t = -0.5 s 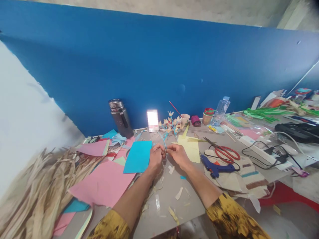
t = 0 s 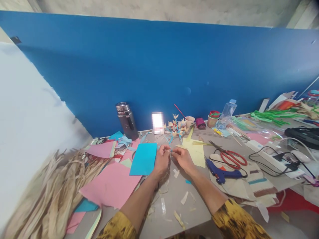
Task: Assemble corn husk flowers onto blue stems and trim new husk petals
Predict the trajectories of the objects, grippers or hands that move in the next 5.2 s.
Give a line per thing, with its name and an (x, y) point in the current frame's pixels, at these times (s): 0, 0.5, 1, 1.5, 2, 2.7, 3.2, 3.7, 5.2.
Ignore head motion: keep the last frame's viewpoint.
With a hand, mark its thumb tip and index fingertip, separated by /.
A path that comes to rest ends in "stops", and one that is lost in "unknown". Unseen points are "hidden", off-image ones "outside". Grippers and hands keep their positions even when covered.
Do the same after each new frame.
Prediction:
turquoise paper sheet: (144, 159) (144, 159) (146, 158) (127, 163) (117, 175) stops
long light blue tape strip: hidden (163, 148) (163, 148) (163, 148) (163, 148) (155, 150) (153, 147) (164, 155) (166, 160)
right hand: (173, 153)/(171, 155) (174, 152)/(173, 153) (176, 151)/(174, 151) (176, 152)/(174, 152) (175, 153)/(173, 153) (176, 152)/(174, 152) (176, 151)/(173, 151) (177, 151)/(174, 151) (227, 157)/(233, 159)

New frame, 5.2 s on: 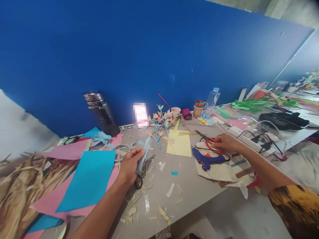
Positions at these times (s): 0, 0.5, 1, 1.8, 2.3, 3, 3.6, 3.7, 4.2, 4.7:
long light blue tape strip: (144, 153) (143, 152) (123, 154) (125, 157) (133, 156) (135, 156) (139, 159) (140, 159) (144, 153) (145, 151)
black-handled scissors: (139, 180) (139, 180) (139, 180) (141, 188) (162, 164) (151, 142) (153, 140) (153, 140) (161, 136) (161, 137)
left hand: (148, 151)/(144, 153) (145, 150)/(142, 151) (111, 138)/(105, 141) (115, 142)/(112, 143) (130, 144)/(126, 149) (134, 148)/(135, 146) (141, 148)/(141, 149) (142, 149)/(143, 148) (140, 147)/(139, 155) (138, 153)/(140, 152)
right hand: (212, 145)/(218, 146) (215, 140)/(216, 142) (215, 143)/(217, 150) (152, 185)/(152, 185) (164, 165)/(162, 172) (155, 143)/(147, 146) (141, 150)/(145, 145) (142, 150)/(145, 147) (150, 143)/(153, 140) (150, 145)/(152, 143)

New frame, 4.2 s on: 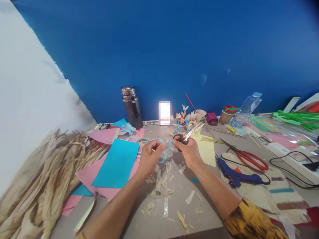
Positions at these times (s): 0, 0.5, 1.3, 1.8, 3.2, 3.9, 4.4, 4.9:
long light blue tape strip: (165, 150) (166, 148) (166, 150) (161, 145) (166, 153) (158, 148) (156, 147) (154, 145)
black-handled scissors: (185, 137) (185, 138) (187, 140) (193, 138) (184, 139) (172, 144) (170, 150) (168, 154)
left hand: (164, 144)/(162, 152) (160, 149)/(161, 148) (162, 155)/(164, 157) (144, 140)/(148, 139) (169, 151)/(164, 159) (157, 139)/(155, 144) (156, 138)/(154, 143) (153, 137)/(152, 140)
right hand: (173, 141)/(176, 140) (173, 143)/(175, 142) (175, 144)/(177, 143) (181, 139)/(185, 139) (172, 146)/(175, 144) (174, 150)/(168, 143) (172, 154)/(166, 153) (171, 161)/(172, 165)

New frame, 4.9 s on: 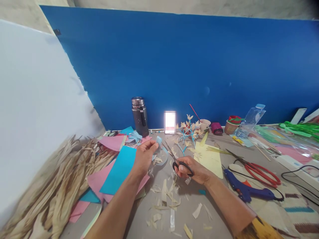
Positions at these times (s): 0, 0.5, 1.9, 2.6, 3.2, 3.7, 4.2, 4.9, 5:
long light blue tape strip: (161, 152) (166, 157) (172, 160) (162, 157) (169, 155) (151, 159) (152, 151) stops
black-handled scissors: (176, 161) (182, 161) (179, 169) (173, 157) (173, 168) stops
short light blue tape piece: hidden hidden hidden hidden (174, 150) (184, 147) (174, 158) stops
left hand: (160, 144)/(160, 147) (169, 153)/(168, 158) (177, 160)/(172, 163) (163, 146)/(160, 150) (174, 155)/(168, 160) (143, 146)/(142, 144) (176, 160)/(175, 153) (175, 162)/(173, 147) (175, 160)/(173, 147)
right hand: (179, 169)/(178, 174) (188, 166)/(175, 171) (169, 173)/(172, 171) (170, 162)/(172, 165) (174, 154)/(173, 157) (181, 150)/(184, 151) (172, 165)/(171, 156) (172, 167)/(172, 144) (172, 167)/(172, 145)

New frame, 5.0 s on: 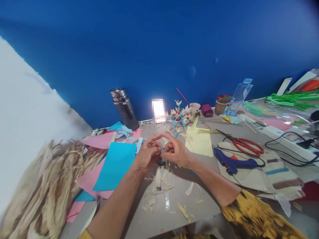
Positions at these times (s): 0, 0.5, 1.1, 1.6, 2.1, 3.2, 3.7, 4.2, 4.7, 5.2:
short light blue tape piece: (163, 148) (164, 150) (164, 146) (188, 122) (234, 119) (196, 174) (199, 172) (179, 153) (174, 150) (175, 149)
corn husk flower: (189, 140) (189, 140) (189, 140) (189, 140) (189, 140) (189, 140) (193, 140) (167, 141) stops
left hand: (163, 149)/(161, 137) (164, 147)/(160, 138) (162, 145)/(158, 139) (156, 141)/(155, 141) (148, 137)/(144, 142) (181, 147)/(182, 151) (190, 142)/(190, 144) (174, 149)/(171, 149) (173, 149)/(174, 153) (175, 149)/(176, 155)
right hand: (162, 156)/(160, 135) (164, 147)/(166, 149) (166, 140)/(167, 146) (185, 123)/(186, 128) (232, 122)/(229, 126) (199, 180)/(201, 190) (202, 176)/(202, 185) (181, 155)/(179, 158) (174, 149)/(175, 152) (176, 149)/(176, 149)

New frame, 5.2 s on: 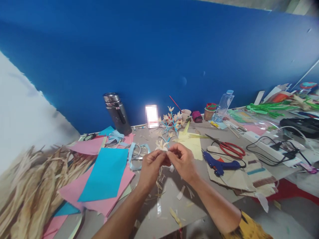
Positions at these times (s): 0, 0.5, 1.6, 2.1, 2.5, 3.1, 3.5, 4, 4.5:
short light blue tape piece: (167, 153) (174, 162) (170, 166) (172, 170) (173, 164) (174, 168) (173, 166) (170, 162) (169, 161)
corn husk flower: (161, 145) (165, 146) (167, 152) (169, 152) (171, 149) (170, 150) (169, 150) (168, 150) (165, 150)
left hand: (167, 153)/(169, 159) (170, 155)/(170, 163) (169, 158)/(168, 160) (170, 159)/(169, 164) (173, 160)/(168, 160) (172, 155)/(168, 162) stops
right hand: (168, 153)/(169, 153) (168, 153)/(169, 156) (169, 158)/(170, 160) (170, 159)/(169, 165) (171, 155)/(173, 160) (170, 156)/(174, 159) (169, 156)/(172, 157) (170, 157)/(173, 160) (170, 156)/(169, 156)

